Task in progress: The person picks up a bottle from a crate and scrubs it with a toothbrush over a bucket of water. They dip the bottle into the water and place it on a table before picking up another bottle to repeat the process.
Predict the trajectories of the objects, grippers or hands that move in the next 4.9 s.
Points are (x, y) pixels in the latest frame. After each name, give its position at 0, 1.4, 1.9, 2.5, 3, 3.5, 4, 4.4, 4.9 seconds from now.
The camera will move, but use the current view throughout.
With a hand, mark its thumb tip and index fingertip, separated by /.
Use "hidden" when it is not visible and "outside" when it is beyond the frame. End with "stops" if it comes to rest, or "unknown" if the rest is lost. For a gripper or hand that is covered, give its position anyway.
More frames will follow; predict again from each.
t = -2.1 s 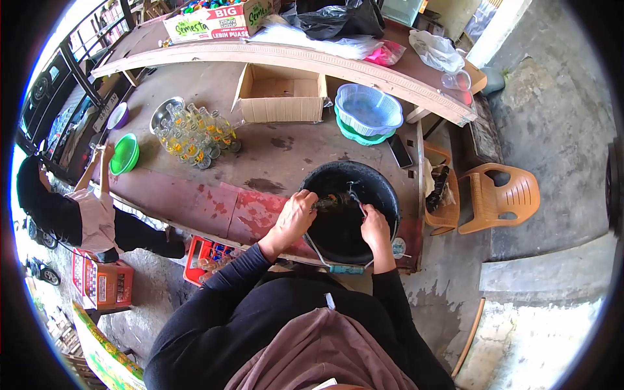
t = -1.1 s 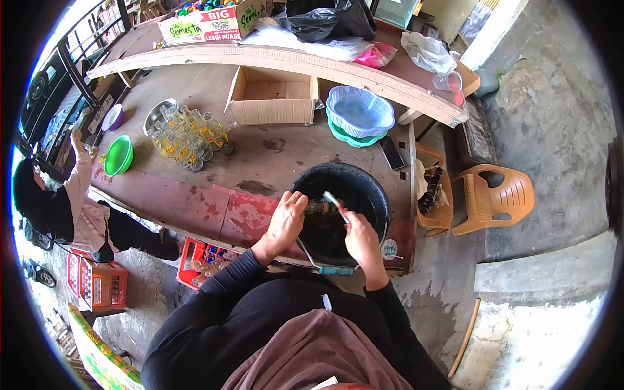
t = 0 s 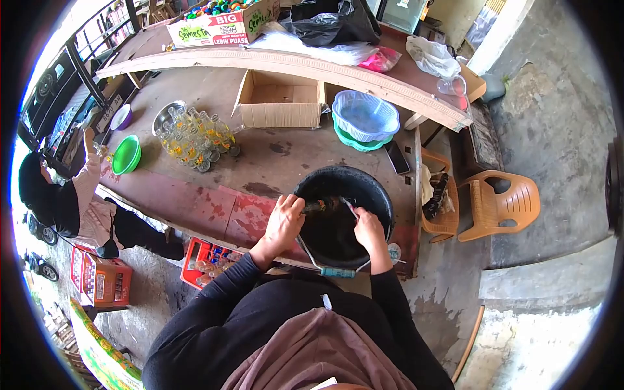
clear glass bottle with yellow label: (319, 206) (328, 211) (325, 214) (317, 206) (312, 199) (306, 214) (308, 220) (309, 225) (308, 219)
pink and white toothbrush: (352, 210) (343, 213) (339, 216) (339, 213) (352, 216) (328, 212) (345, 209) (347, 210) (327, 214)
left hand: (303, 214)/(302, 206) (322, 203)/(315, 197) (318, 212)/(313, 199) (311, 206)/(306, 196) (295, 195)/(289, 195) (296, 221)/(289, 215) (295, 244)/(296, 239) (296, 251)/(300, 243) (302, 227)/(297, 221)
right hand: (359, 215)/(355, 209) (350, 230)/(350, 215) (347, 231)/(345, 216) (347, 229)/(346, 216) (356, 227)/(355, 217) (341, 231)/(337, 218) (356, 219)/(353, 210) (357, 218)/(354, 211) (339, 225)/(334, 217)

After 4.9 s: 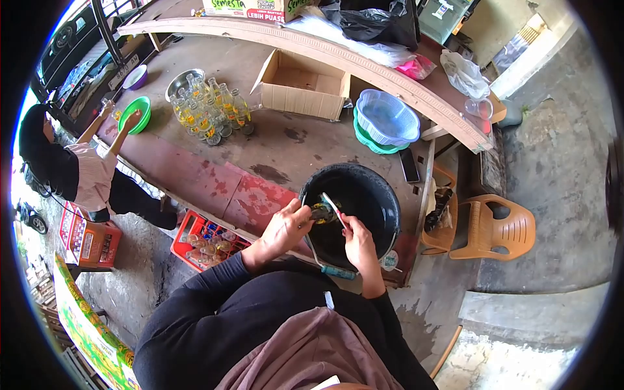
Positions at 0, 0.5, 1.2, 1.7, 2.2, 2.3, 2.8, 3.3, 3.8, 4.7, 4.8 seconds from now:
clear glass bottle with yellow label: (319, 214) (320, 205) (347, 199) (362, 207) (383, 203) (380, 201) (320, 207) (327, 208) (329, 205) (319, 197) (318, 196)
pink and white toothbrush: (336, 211) (344, 215) (360, 183) (401, 180) (449, 185) (450, 188) (360, 214) (355, 213) (350, 210) (345, 206) (348, 204)
left hand: (311, 221)/(307, 214) (313, 207)/(308, 196) (346, 199)/(352, 188) (340, 221)/(348, 194) (354, 219)/(362, 187) (345, 210)/(355, 181) (301, 209)/(305, 196) (313, 210)/(311, 197) (318, 206)/(315, 195) (313, 208)/(297, 193) (313, 207)/(296, 193)
right hand: (346, 224)/(343, 215) (350, 230)/(349, 219) (344, 204)/(356, 192) (377, 193)/(388, 197) (420, 198)/(425, 193) (427, 204)/(429, 200) (368, 226)/(370, 212) (365, 224)/(362, 217) (359, 226)/(357, 218) stops

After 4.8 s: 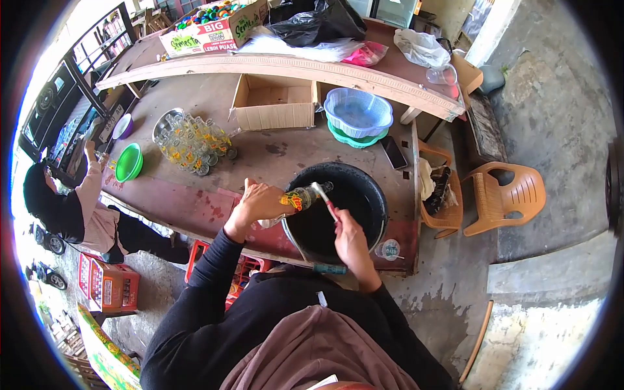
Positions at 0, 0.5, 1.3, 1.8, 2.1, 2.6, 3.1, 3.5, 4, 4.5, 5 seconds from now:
clear glass bottle with yellow label: (297, 200) (299, 197) (301, 202) (298, 204) (304, 206) (305, 205) (302, 211) (308, 203) (350, 198) (340, 209) (322, 210)
pink and white toothbrush: (328, 202) (348, 202) (341, 196) (328, 202) (342, 201) (344, 208) (330, 204) (354, 190) (402, 177) (338, 196) (328, 199)
left hand: (293, 211)/(277, 201) (291, 208)/(277, 198) (292, 219)/(277, 210) (288, 221)/(284, 199) (290, 219)/(290, 198) (296, 228)/(292, 199) (293, 224)/(298, 200) (292, 223)/(294, 195) (334, 217)/(337, 190) (325, 219)/(330, 199) (324, 219)/(319, 198)
right hand: (339, 221)/(337, 211) (357, 213)/(356, 208) (351, 212)/(349, 204) (344, 220)/(340, 208) (355, 217)/(352, 205) (354, 214)/(352, 207) (347, 221)/(342, 213) (361, 208)/(364, 201) (376, 183)/(378, 172) (335, 206)/(343, 197) (331, 214)/(335, 202)

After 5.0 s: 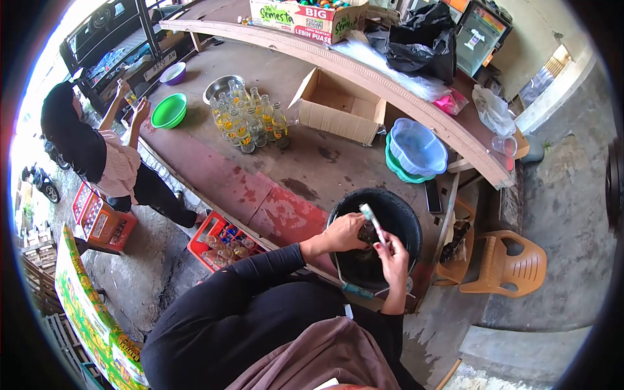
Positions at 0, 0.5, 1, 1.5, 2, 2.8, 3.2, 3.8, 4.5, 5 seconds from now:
clear glass bottle with yellow label: (368, 233) (350, 229) (347, 225) (349, 230) (349, 226) (345, 226) (345, 227) (347, 227) (354, 224) (365, 233)
pink and white toothbrush: (376, 225) (379, 240) (371, 232) (385, 233) (362, 232) (367, 231) (374, 236) (370, 237) (374, 232) (365, 239)
left hand: (366, 242)/(368, 221) (347, 232)/(346, 220) (334, 234)/(334, 223) (332, 245)/(336, 235) (338, 236)/(337, 229) (342, 233)/(333, 226) (345, 232)/(334, 224) (340, 235)/(342, 226) (346, 230)/(352, 224) (343, 234)/(349, 224)
right hand: (376, 240)/(382, 230) (390, 254)/(389, 240) (378, 247)/(379, 234) (390, 246)/(391, 237) (372, 248)/(372, 235) (374, 249)/(374, 236) (380, 252)/(382, 239) (377, 250)/(377, 238) (381, 247)/(382, 236) (373, 255)/(373, 240)

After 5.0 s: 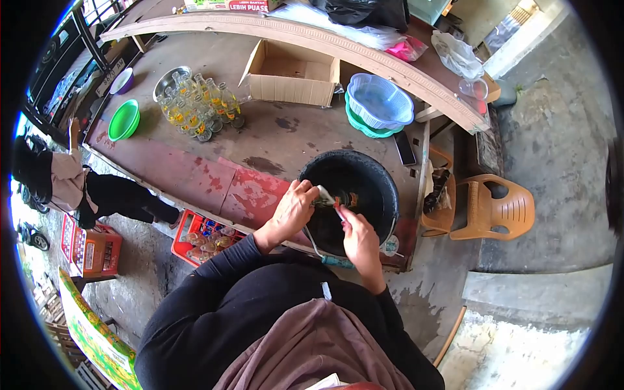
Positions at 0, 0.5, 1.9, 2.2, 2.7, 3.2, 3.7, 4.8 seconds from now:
clear glass bottle with yellow label: (334, 200) (332, 200) (332, 190) (328, 194) (328, 195) (318, 188) (321, 196) (310, 200)
pink and white toothbrush: (335, 206) (357, 198) (359, 195) (355, 198) (348, 194) (329, 197) (346, 200) (330, 205)
left hand: (311, 205)/(316, 194) (315, 203)/(316, 192) (316, 185)/(315, 174) (317, 194)/(315, 181) (316, 190)/(305, 184) (311, 187)/(300, 183) (306, 203)/(306, 193) (305, 202)/(304, 189)
right hand: (348, 221)/(344, 206) (364, 214)/(364, 200) (362, 209)/(363, 194) (359, 211)/(362, 199) (357, 210)/(357, 198) (341, 216)/(337, 202) (355, 210)/(352, 201) (341, 220)/(337, 206)

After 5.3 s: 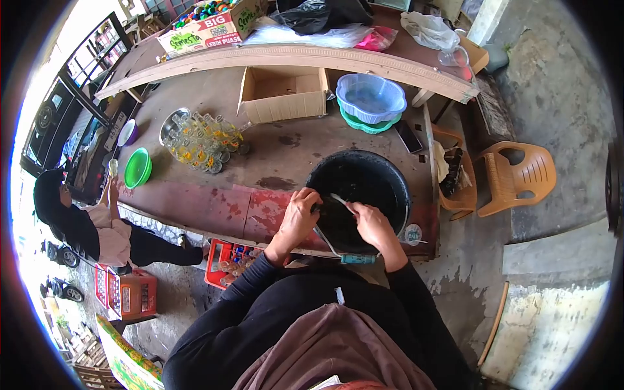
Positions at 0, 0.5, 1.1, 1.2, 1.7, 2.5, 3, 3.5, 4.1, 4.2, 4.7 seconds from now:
clear glass bottle with yellow label: (321, 206) (331, 198) (335, 195) (334, 195) (343, 202) (337, 200) (329, 197) stops
pink and white toothbrush: (345, 204) (342, 202) (352, 194) (343, 199) (360, 200) (352, 202) (357, 198) (340, 203) (368, 191) (356, 194) (354, 192)
left hand: (316, 209)/(318, 199) (325, 204)/(325, 192) (325, 199)/(325, 189) (326, 198)/(324, 189) (336, 210)/(332, 196) (335, 203)/(331, 191) (320, 201)/(317, 191) (319, 206)/(315, 196) (320, 213)/(321, 206) stops
right hand: (356, 211)/(350, 204) (356, 214)/(349, 201) (362, 208)/(359, 196) (355, 214)/(347, 199) (373, 219)/(370, 202) (365, 219)/(360, 205) (369, 218)/(366, 204) (357, 220)/(350, 207) (381, 198)/(376, 191) (370, 203)/(363, 196) (369, 202)/(362, 193)

